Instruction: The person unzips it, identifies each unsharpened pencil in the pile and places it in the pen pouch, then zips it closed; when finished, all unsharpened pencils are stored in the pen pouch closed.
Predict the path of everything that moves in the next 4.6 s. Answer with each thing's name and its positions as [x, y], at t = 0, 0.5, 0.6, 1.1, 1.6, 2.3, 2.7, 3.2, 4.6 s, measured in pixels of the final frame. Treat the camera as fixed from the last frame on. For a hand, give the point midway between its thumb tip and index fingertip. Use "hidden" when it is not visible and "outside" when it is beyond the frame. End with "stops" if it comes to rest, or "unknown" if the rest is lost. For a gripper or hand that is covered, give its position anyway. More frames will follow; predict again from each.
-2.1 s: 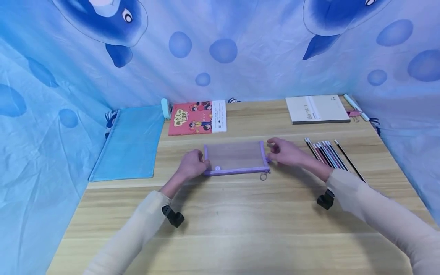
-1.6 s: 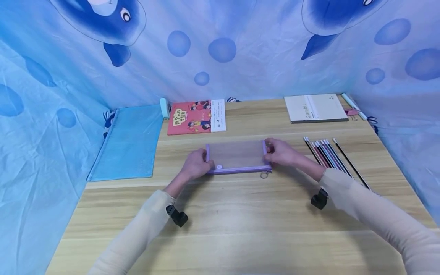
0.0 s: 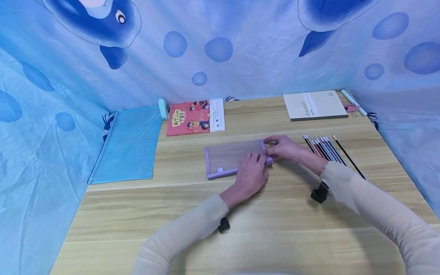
purple mesh pen pouch: [236, 159] [236, 159] [237, 158] [239, 157] [241, 156] [244, 156] [244, 156] [243, 158] [237, 166]
left hand: [262, 164] [263, 162] [263, 163] [250, 169] [225, 173] [207, 179] [207, 180] [242, 169] [238, 160]
right hand: [262, 148] [264, 150] [265, 150] [266, 150] [267, 150] [271, 148] [270, 148] [266, 146] [311, 151]

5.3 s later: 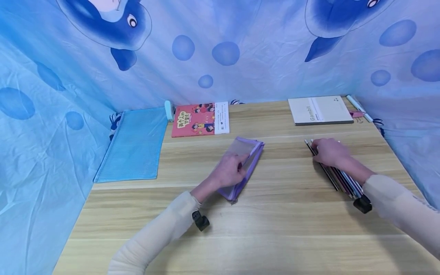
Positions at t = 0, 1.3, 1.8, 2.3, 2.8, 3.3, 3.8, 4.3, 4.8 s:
black striped unsharpened pencil: [322, 166] [268, 157] [258, 158] [255, 161] hidden hidden hidden hidden hidden
right hand: [313, 153] [270, 146] [259, 152] [253, 156] [255, 155] [299, 147] [317, 155] [315, 154] [313, 155]

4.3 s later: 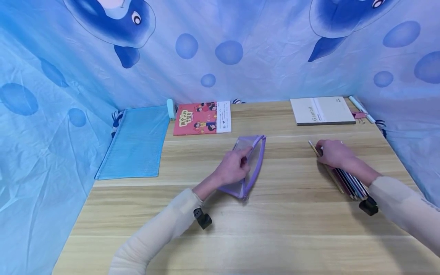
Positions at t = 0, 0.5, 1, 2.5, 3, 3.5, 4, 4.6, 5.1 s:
purple mesh pen pouch: [245, 167] [245, 166] [245, 166] [245, 166] [245, 165] [244, 165] [245, 164] [246, 160] [245, 156]
yellow unsharpened pencil: [327, 167] [325, 167] [314, 162] [267, 151] [260, 157] [254, 158] hidden hidden hidden
left hand: [246, 157] [246, 157] [246, 156] [247, 156] [248, 156] [248, 155] [248, 154] [244, 149] [239, 143]
right hand: [316, 154] [315, 155] [309, 150] [270, 145] [258, 155] [252, 157] [252, 156] [269, 147] [298, 142]

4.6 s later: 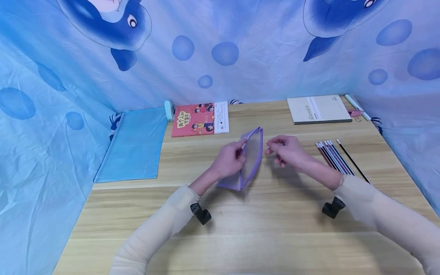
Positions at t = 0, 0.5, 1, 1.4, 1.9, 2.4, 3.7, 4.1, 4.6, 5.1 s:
purple mesh pen pouch: [244, 160] [243, 156] [241, 152] [247, 159] stops
red unsharpened pencil: hidden hidden hidden hidden hidden hidden [341, 168] [341, 164] [321, 155] [292, 148]
left hand: [242, 149] [237, 143] [232, 140] [242, 149] [248, 154] stops
right hand: [266, 146] [295, 141] [318, 142] [327, 151] [333, 157] [335, 158] [333, 158] [332, 153] [317, 143] [294, 136]

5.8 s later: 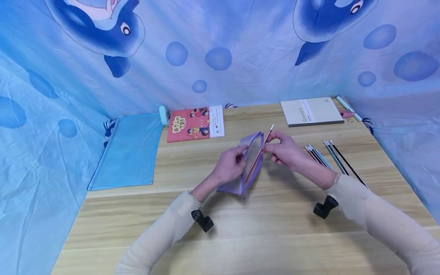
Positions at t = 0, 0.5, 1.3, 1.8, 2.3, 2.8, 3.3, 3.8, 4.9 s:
dark unsharpened pencil: [342, 164] [342, 164] [342, 164] [342, 164] [342, 164] [342, 164] [342, 164] hidden [330, 160]
right hand: [262, 145] [253, 154] [259, 148] [298, 139] [323, 147] [330, 153] [333, 153] unknown

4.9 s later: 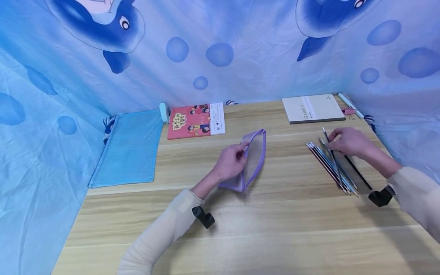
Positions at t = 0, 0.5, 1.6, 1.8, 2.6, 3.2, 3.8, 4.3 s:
dark unsharpened pencil: [333, 157] [302, 148] [254, 153] [254, 154] hidden hidden hidden hidden
right hand: [327, 145] [303, 136] [254, 149] [254, 149] [273, 142] [328, 141] [344, 150] [341, 151]

